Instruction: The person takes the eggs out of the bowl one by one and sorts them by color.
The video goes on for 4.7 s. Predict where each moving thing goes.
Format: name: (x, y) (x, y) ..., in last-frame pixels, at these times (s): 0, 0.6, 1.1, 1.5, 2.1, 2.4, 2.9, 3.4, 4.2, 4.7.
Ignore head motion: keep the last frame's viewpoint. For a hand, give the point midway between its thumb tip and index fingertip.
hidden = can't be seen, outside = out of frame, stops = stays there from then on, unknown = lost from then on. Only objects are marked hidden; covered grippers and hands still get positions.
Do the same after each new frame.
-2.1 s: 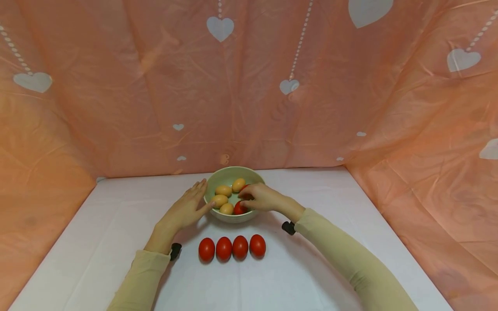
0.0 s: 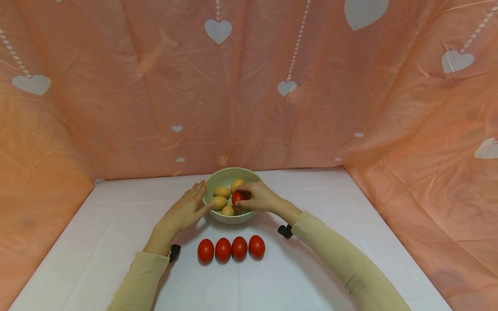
red egg: (237, 200) (244, 195) (257, 202) (263, 214) (269, 232) (270, 237) (271, 242) stops
right hand: (232, 198) (239, 194) (253, 201) (259, 214) (264, 231) (264, 237) (264, 241) (263, 241) (253, 201) (243, 190)

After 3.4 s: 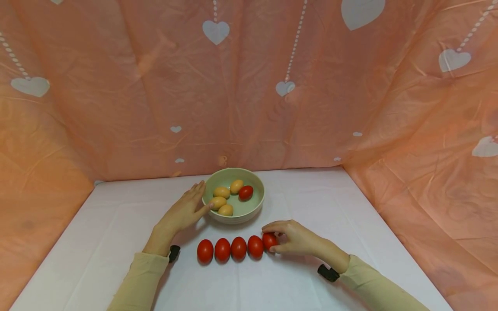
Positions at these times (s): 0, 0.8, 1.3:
right hand: (263, 241) (252, 201) (242, 190)

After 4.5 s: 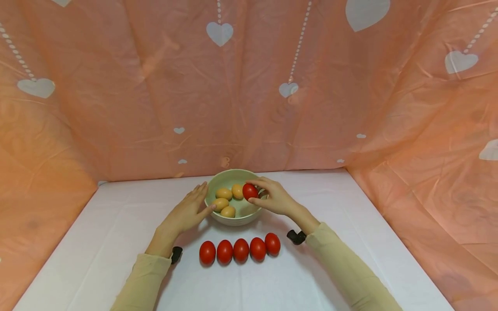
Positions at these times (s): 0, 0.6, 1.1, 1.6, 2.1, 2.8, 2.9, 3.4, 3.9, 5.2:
red egg: (250, 192) (270, 201) (280, 215) (285, 228) (288, 237) stops
right hand: (245, 191) (264, 201) (275, 216) (280, 229) (283, 239) (282, 240) (283, 239) (281, 232) (272, 206) (240, 192)

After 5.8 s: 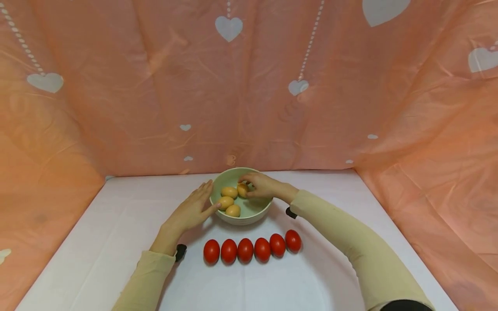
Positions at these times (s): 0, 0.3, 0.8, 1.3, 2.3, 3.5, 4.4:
yellow egg: (243, 190) (243, 190) (244, 190) (245, 189) (253, 196) (236, 242) (218, 290)
right hand: (239, 189) (239, 189) (240, 192) (241, 190) (246, 197) (229, 244) (211, 293)

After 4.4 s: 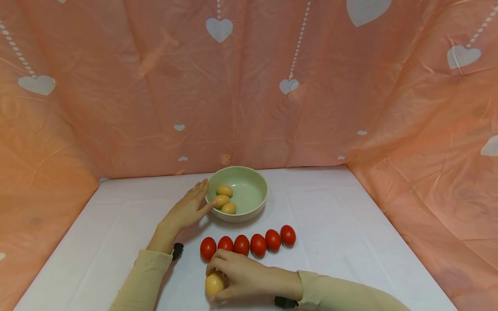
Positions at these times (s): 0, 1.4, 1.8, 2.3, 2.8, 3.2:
right hand: (207, 289) (209, 285) (211, 266) (217, 215) (216, 194) (218, 190)

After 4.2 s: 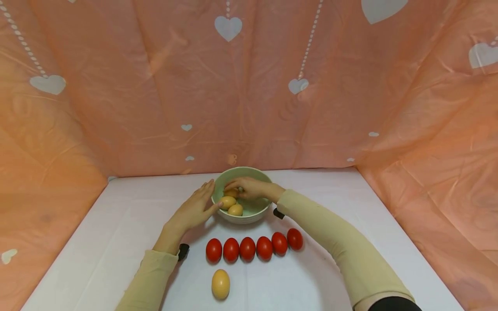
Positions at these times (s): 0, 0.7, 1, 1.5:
yellow egg: (231, 193) (235, 190) (237, 189) (243, 192)

